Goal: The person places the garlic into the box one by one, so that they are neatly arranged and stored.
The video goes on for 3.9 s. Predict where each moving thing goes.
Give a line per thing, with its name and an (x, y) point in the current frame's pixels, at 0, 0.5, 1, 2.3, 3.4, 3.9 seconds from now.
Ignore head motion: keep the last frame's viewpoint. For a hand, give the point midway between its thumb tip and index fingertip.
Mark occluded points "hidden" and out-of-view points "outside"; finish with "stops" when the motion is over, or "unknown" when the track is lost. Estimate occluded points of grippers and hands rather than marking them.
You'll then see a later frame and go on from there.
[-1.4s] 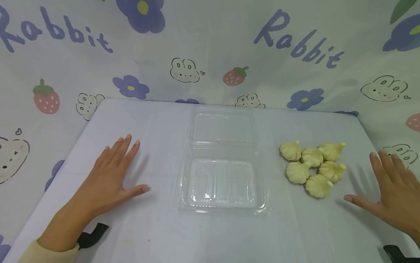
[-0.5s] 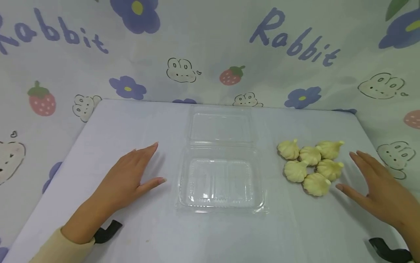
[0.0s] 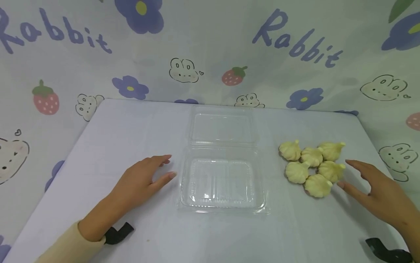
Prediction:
garlic bulb: (331, 171) (331, 171) (331, 171) (332, 171) (343, 167) (345, 163)
left hand: (167, 167) (176, 167) (178, 175) (176, 178) stops
right hand: (342, 174) (337, 174) (333, 175) (333, 175) (344, 174) (348, 170)

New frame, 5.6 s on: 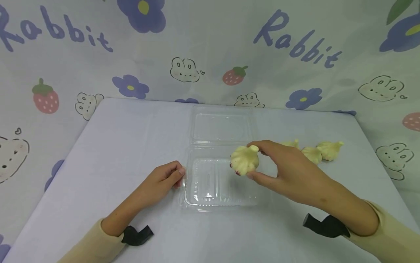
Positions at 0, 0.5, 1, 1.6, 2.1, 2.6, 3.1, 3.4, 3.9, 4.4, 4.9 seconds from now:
garlic bulb: (244, 160) (219, 162) (205, 165) stops
right hand: (244, 162) (218, 164) (204, 167) (201, 169) (202, 169) (203, 169) (208, 165) (213, 166) (230, 167) (269, 168) (308, 175)

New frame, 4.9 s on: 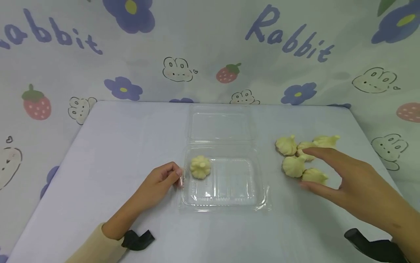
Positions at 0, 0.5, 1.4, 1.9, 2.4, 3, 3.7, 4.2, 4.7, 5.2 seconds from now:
right hand: (303, 172) (323, 174) (323, 180) (317, 184) (317, 184) (319, 185) (320, 185) (324, 186) stops

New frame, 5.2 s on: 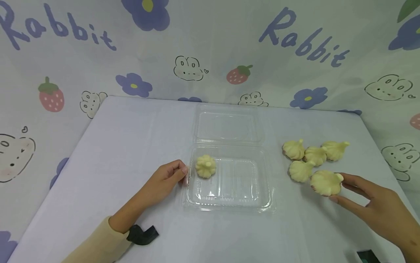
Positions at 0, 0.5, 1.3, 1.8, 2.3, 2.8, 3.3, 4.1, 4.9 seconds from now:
garlic bulb: (325, 183) (309, 185) (274, 182) (250, 180) (230, 184) (219, 186) (211, 189) (205, 190) (203, 190)
right hand: (334, 190) (316, 192) (279, 187) (254, 183) (233, 186) (221, 188) (213, 190) (208, 189) (208, 189)

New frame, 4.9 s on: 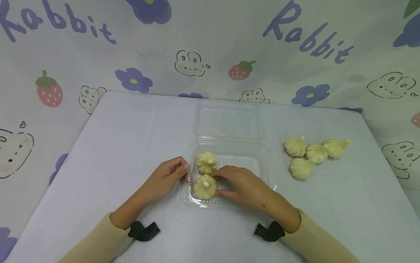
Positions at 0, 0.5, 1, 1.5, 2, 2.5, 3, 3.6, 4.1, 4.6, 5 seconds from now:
right hand: (210, 186) (212, 185) (219, 187) (234, 185) (259, 185) (289, 177) (307, 174) (313, 172) (309, 170) (306, 171) (306, 175)

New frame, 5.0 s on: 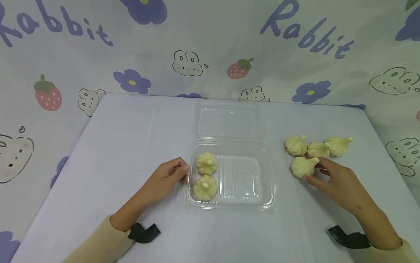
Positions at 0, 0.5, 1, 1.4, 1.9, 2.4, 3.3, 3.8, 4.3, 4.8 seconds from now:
garlic bulb: (303, 167) (303, 167) (303, 167) (303, 167) (303, 167) (303, 168) (303, 168) (300, 167) (291, 167) (275, 168)
right hand: (307, 174) (306, 174) (306, 174) (306, 174) (307, 176) (306, 176) (306, 175) (304, 172) (295, 173) (277, 171)

